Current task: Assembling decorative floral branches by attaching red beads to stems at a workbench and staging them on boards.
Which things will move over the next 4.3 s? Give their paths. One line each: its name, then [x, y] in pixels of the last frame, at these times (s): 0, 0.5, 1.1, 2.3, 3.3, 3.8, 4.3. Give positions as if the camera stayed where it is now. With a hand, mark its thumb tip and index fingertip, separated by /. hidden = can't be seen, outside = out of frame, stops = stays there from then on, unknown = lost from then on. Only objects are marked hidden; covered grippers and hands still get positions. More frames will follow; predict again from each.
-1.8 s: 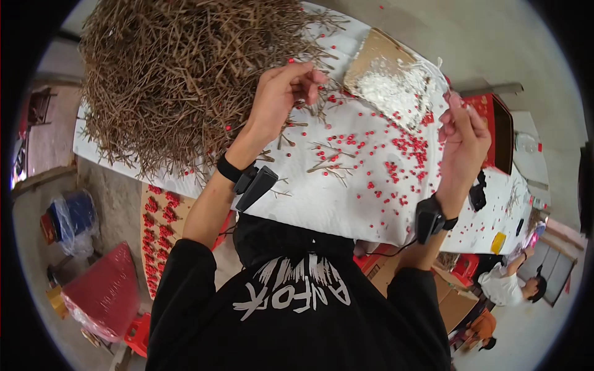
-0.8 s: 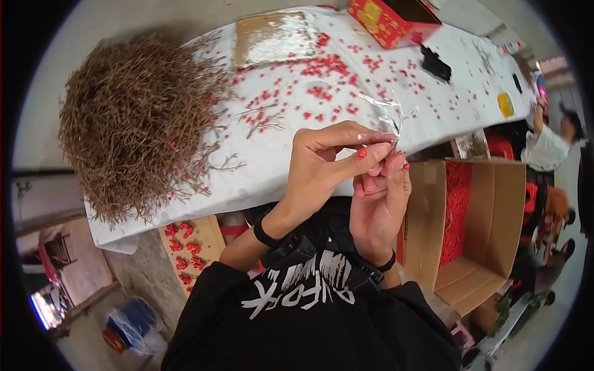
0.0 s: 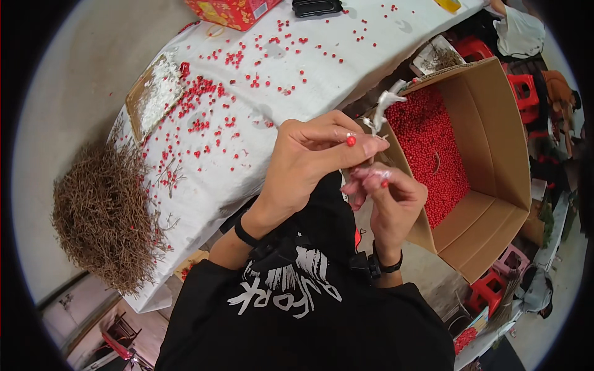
branched twig coated with glue and red beads: [385, 107] [358, 98] [422, 140] [432, 122] [455, 163] [430, 142] [425, 136]
small round scoop bowl: [432, 162] [432, 162] [432, 162] [432, 162] [432, 162] [454, 156] [479, 148]
left hand: [366, 149]/[375, 144] [353, 138]/[359, 134] [373, 148]/[390, 150] [410, 157]/[414, 154] [434, 153]/[433, 145] [414, 140]/[414, 136] [411, 143]/[409, 138]
right hand: [376, 171]/[362, 169] [405, 162]/[403, 154] [401, 162]/[366, 134] [425, 148]/[414, 138] [439, 173]/[455, 170] [417, 171]/[418, 163] [476, 156]/[485, 146]

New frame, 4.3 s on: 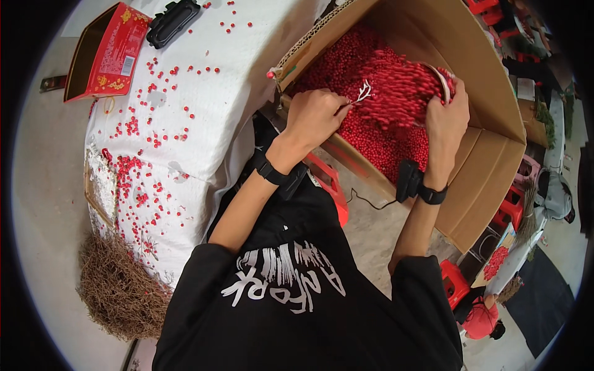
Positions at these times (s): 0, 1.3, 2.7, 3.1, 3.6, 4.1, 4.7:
branched twig coated with glue and red beads: [363, 93] hidden [375, 103] [369, 86] [372, 92] [375, 98] [357, 94]
small round scoop bowl: [438, 85] [426, 82] [404, 91] [408, 85] [415, 72] [419, 77] [425, 84]
right hand: [438, 96]/[447, 78] [430, 95]/[438, 79] [408, 86]/[412, 80] [387, 107]/[382, 99] [423, 84]/[425, 60] [392, 107]/[392, 96] [427, 102]/[427, 78]

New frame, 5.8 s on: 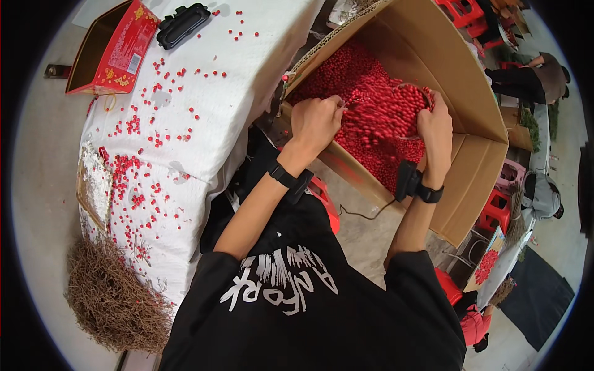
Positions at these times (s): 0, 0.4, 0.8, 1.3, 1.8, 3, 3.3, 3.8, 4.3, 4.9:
small round scoop bowl: [423, 99] [414, 103] [407, 107] [400, 110] hidden hidden [417, 97] [417, 98] stops
right hand: [423, 109]/[426, 91] [386, 112]/[389, 102] [394, 117]/[388, 108] [408, 107]/[411, 97] [385, 128]/[375, 116] [410, 123]/[406, 107] [419, 105]/[427, 91] [373, 121]/[371, 112] [425, 114]/[430, 100] [393, 134]/[388, 122]

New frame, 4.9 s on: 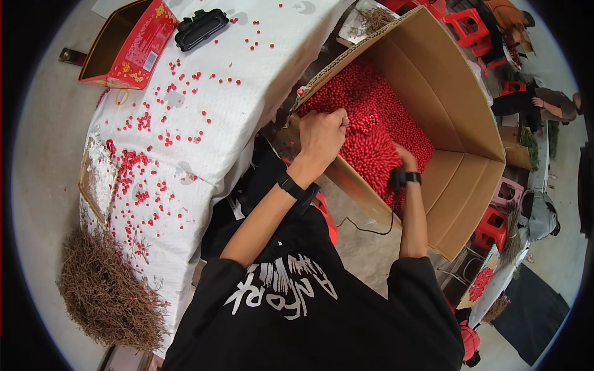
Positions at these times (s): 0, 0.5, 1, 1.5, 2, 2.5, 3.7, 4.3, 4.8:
branched twig coated with glue and red beads: [366, 119] [379, 122] [393, 126] [411, 140] [295, 169] [170, 348] [264, 327] stops
small round scoop bowl: [409, 116] [406, 116] [394, 145] hidden hidden hidden hidden hidden hidden
left hand: [344, 126]/[343, 122] [337, 125]/[338, 120] [368, 134]/[360, 133] [379, 158]/[370, 154] [312, 198]/[304, 189] [198, 319]/[196, 316] [266, 316]/[271, 312] stops
right hand: [388, 147]/[384, 136] [410, 125]/[416, 109] [392, 150]/[399, 140] [393, 152]/[395, 161] [386, 129]/[398, 128] [229, 139]/[237, 139] [166, 297]/[174, 289] [170, 295]/[177, 286] [170, 290]/[177, 282]

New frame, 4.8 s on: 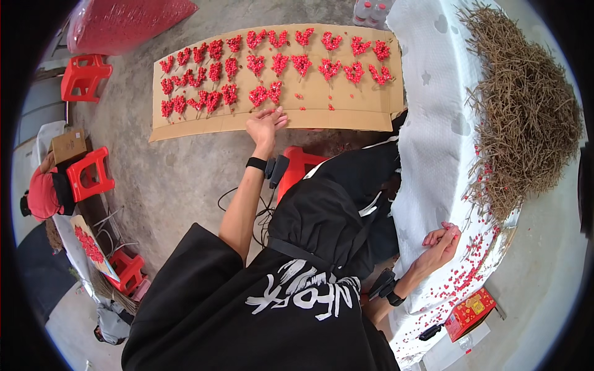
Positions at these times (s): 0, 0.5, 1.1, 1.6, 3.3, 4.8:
bare brown branched twig: hidden hidden hidden [496, 152] [479, 272] [452, 275]
left hand: [280, 107]/[275, 110] [301, 108]/[299, 103] [485, 172]/[496, 165] [493, 151]/[495, 144] [479, 271]/[488, 260] [478, 226]/[488, 229]
right hand: [455, 229]/[444, 224] [463, 251]/[457, 244] [462, 281]/[460, 287] [454, 292]/[457, 295] [471, 284]/[467, 273] [449, 292]/[448, 287]

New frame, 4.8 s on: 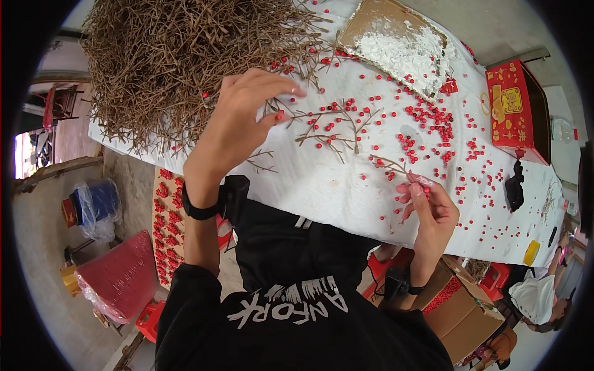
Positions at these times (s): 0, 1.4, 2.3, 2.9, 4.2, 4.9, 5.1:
bare brown branched twig: [390, 166] [418, 150] [398, 56] [390, 53] [421, 67] [419, 64] [418, 62]
left hand: [287, 123]/[299, 98] [280, 134]/[295, 118] [236, 128]/[248, 81] [237, 121]/[246, 88] [237, 119]/[248, 96] stops
right hand: [416, 185]/[411, 178] [440, 176]/[444, 167] [421, 70]/[424, 68] [411, 58]/[420, 53] [443, 64]/[447, 66] [431, 56]/[445, 61] [428, 54]/[442, 59]

